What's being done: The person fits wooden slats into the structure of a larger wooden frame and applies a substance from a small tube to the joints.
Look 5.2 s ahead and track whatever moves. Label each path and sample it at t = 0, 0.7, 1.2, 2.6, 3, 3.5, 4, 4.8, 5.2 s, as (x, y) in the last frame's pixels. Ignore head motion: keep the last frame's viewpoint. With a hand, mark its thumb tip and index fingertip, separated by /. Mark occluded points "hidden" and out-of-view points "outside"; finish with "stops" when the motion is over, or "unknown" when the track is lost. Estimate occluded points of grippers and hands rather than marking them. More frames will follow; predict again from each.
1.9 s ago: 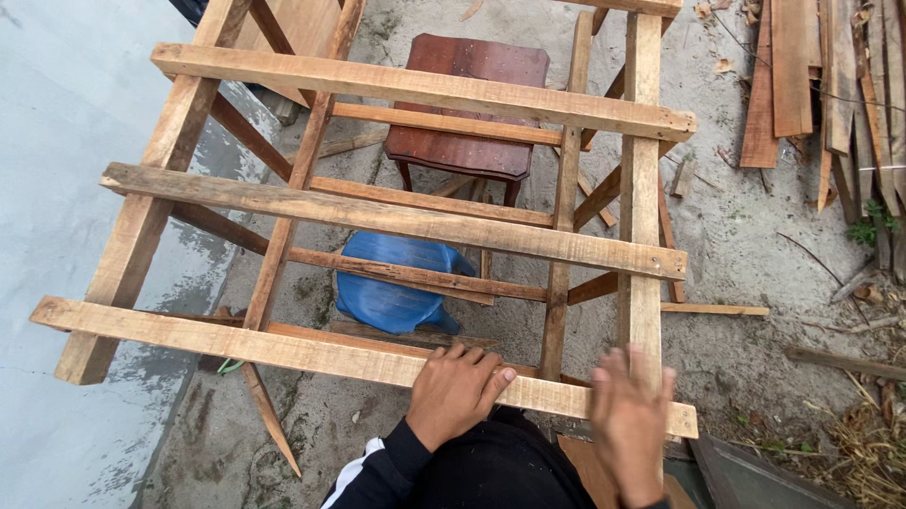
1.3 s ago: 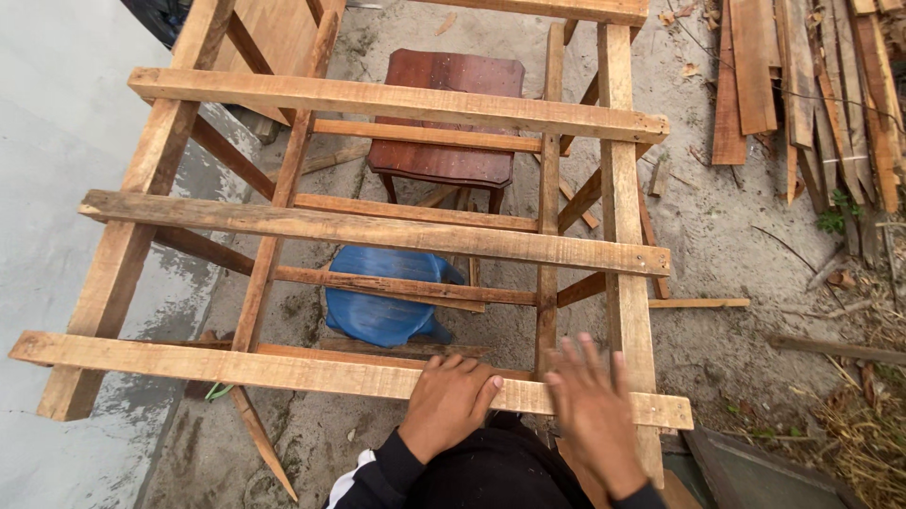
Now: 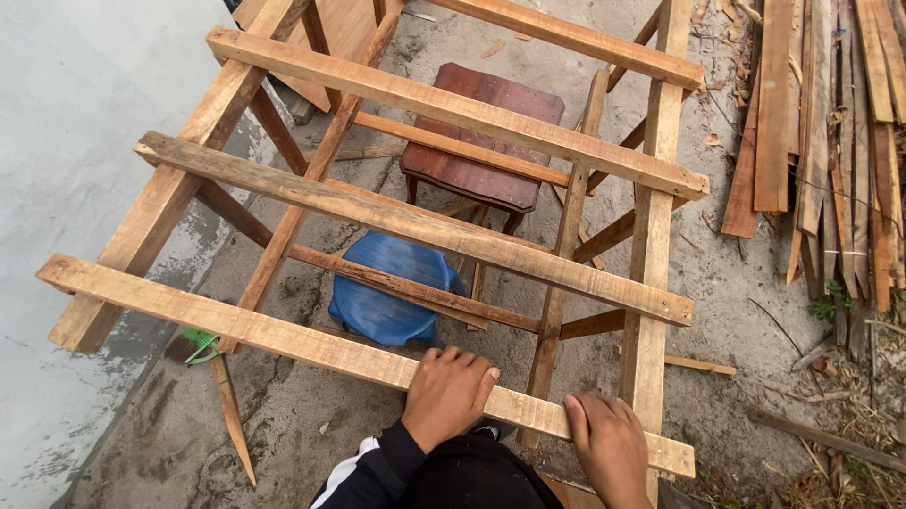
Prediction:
small folded piece of sandpaper: hidden hidden hidden (565, 395) (609, 420) (556, 398) (567, 397) hidden hidden
left hand: (495, 371)/(480, 377) (490, 364)/(476, 374) (486, 366)/(472, 376) (491, 353)/(482, 352) (497, 354)/(484, 358) (471, 355)/(465, 352) (451, 360)/(443, 355) (438, 346)/(423, 358) (431, 345)/(415, 358)
right hand: (565, 394)/(571, 399) (513, 381)/(517, 398) (500, 387)/(522, 419) (582, 408)/(561, 382) (608, 439)/(591, 394) (520, 415)/(531, 382) (529, 401)/(553, 396) (475, 369)/(487, 391) (565, 385)/(581, 417)

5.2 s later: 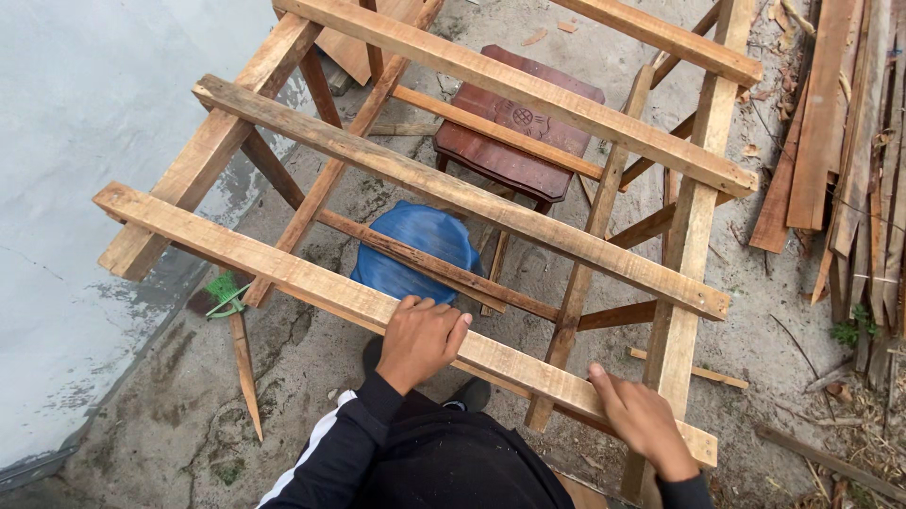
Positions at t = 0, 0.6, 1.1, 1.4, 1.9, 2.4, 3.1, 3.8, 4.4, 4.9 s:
small folded piece of sandpaper: hidden hidden hidden hidden hidden hidden hidden hidden (206, 224) (177, 220)
left hand: (467, 317)/(449, 331) (430, 311)/(423, 313) (373, 301)/(382, 283) (350, 308)/(366, 275) (344, 281)/(348, 280) (336, 282)/(345, 274) (314, 269)/(312, 273) (213, 210)/(228, 210) (200, 192)/(212, 193) (150, 199)/(159, 198)
right hand: (595, 369)/(608, 403) (469, 326)/(479, 354) (399, 303)/(418, 326) (437, 308)/(446, 338) (359, 290)/(385, 317) (339, 290)/(374, 309) (310, 278)/(339, 304) (206, 245)/(240, 254) (179, 230)/(219, 237) (145, 218)/(188, 219)

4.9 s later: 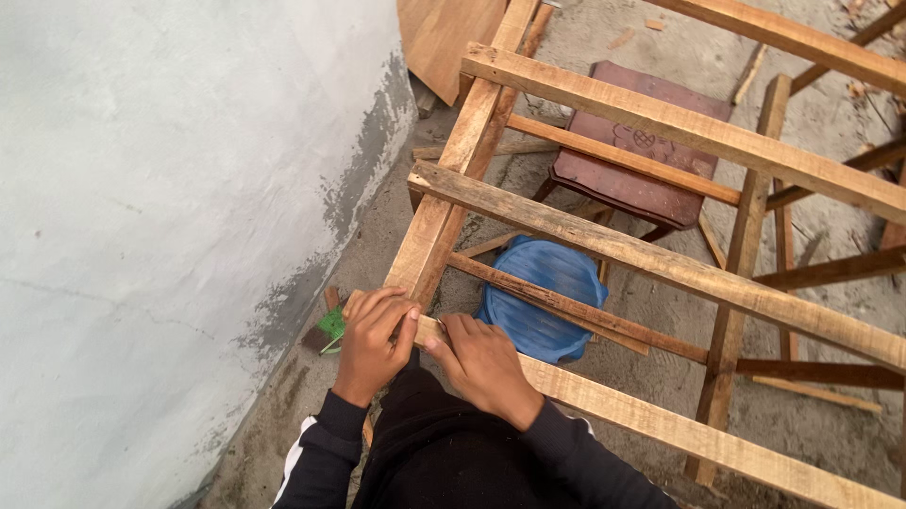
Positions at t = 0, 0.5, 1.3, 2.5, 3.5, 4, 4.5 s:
small folded piece of sandpaper: (442, 327) (419, 335) (443, 342) (550, 369) (408, 349) (401, 351) hidden
left hand: (416, 309)/(418, 305) (378, 315)/(391, 303) (379, 313)/(395, 303) (389, 330)/(406, 314) (385, 307)/(402, 304) stops
right hand: (425, 334)/(438, 319) (387, 340)/(411, 310) (404, 350)/(442, 315) (539, 379)/(587, 378) (401, 352)/(410, 366) (378, 361)/(400, 343) (389, 348)/(402, 348)

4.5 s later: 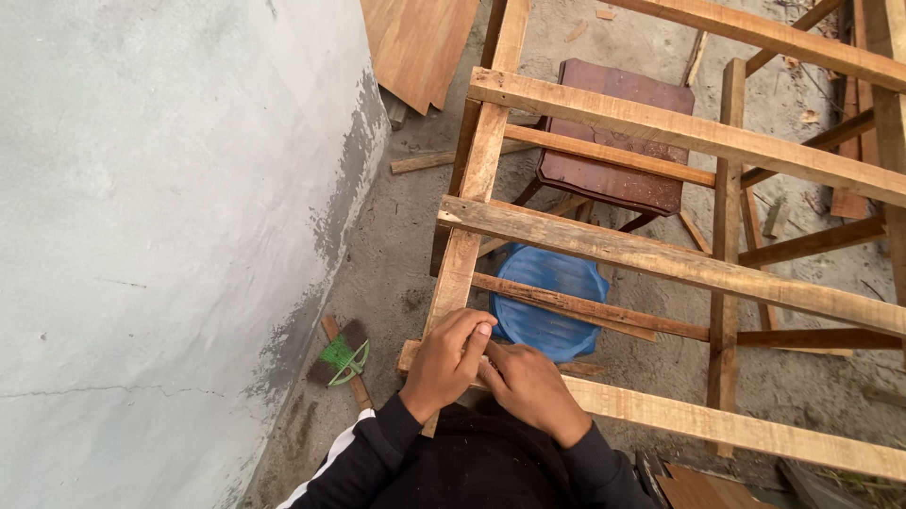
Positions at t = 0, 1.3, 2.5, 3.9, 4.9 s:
small folded piece of sandpaper: hidden hidden hidden (821, 374) (898, 339)
left hand: (484, 323)/(491, 320) (582, 316)/(562, 325) (676, 328)/(648, 336) (795, 342)/(759, 336) (899, 325)/(860, 332)
right hand: (482, 361)/(489, 359) (589, 402)/(580, 352) (690, 388)/(690, 369) (830, 417)/(804, 375) (899, 373)/(860, 340)

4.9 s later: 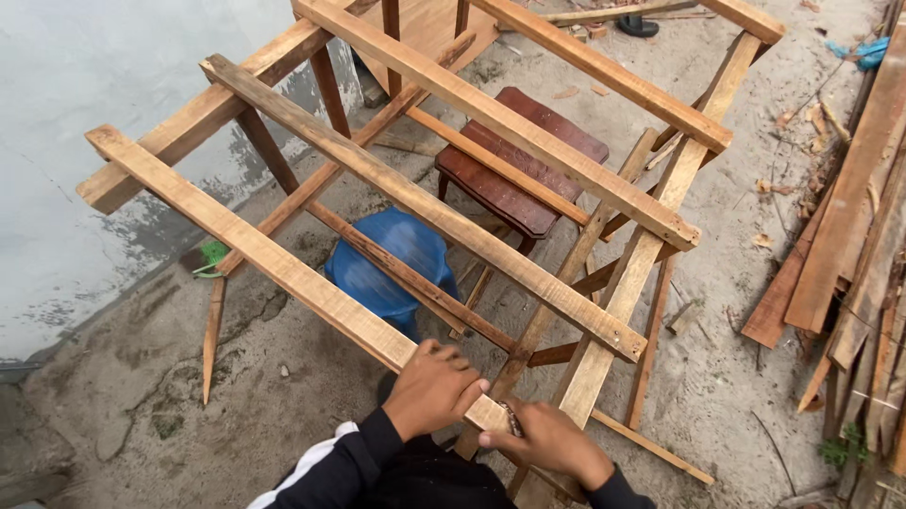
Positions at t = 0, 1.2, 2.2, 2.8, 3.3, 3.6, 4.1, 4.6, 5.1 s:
small folded piece of sandpaper: (512, 420) (542, 410) (581, 337) (573, 374) (586, 286) (604, 299) (605, 299) (571, 334) hidden
left hand: (483, 383)/(467, 385) (540, 382)/(536, 368) (568, 365)/(564, 355) (567, 368)/(561, 358) (613, 318)/(589, 313) (584, 312)/(579, 324) (581, 316)/(577, 328) (585, 341)/(574, 334) (561, 368)/(546, 358)
right hand: (472, 439)/(496, 414) (532, 423)/(539, 411) (591, 349)/(587, 340) (589, 370)/(576, 363) (602, 285)/(581, 278) (609, 293)/(594, 293) (624, 300)/(608, 300) (593, 324)/(573, 322) (588, 355)/(560, 348)

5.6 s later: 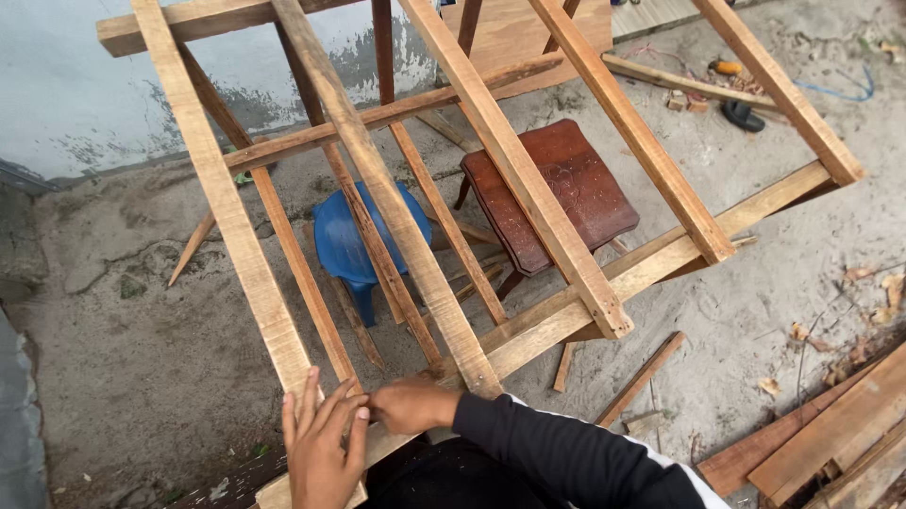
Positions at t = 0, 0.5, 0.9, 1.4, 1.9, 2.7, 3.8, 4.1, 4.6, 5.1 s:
small folded piece of sandpaper: hidden hidden hidden hidden hidden hidden (381, 406) (388, 399) (399, 387) (408, 382)
left hand: (362, 412)/(364, 401) (354, 410)/(358, 396) (353, 405)/(359, 396) (355, 404)/(358, 399) (353, 403)/(356, 387) (350, 387)/(351, 371) (348, 375)/(350, 367) (352, 383)/(355, 368) (346, 380)/(356, 369) (343, 378)/(355, 370)
right hand: (384, 416)/(395, 424) (395, 409)/(385, 406) (410, 396)/(406, 395) (417, 397)/(407, 393) (395, 400)/(376, 395) (421, 384)/(422, 382) (394, 405)/(396, 403) (403, 389)/(405, 391) (406, 385)/(410, 388) (412, 386)/(421, 384)

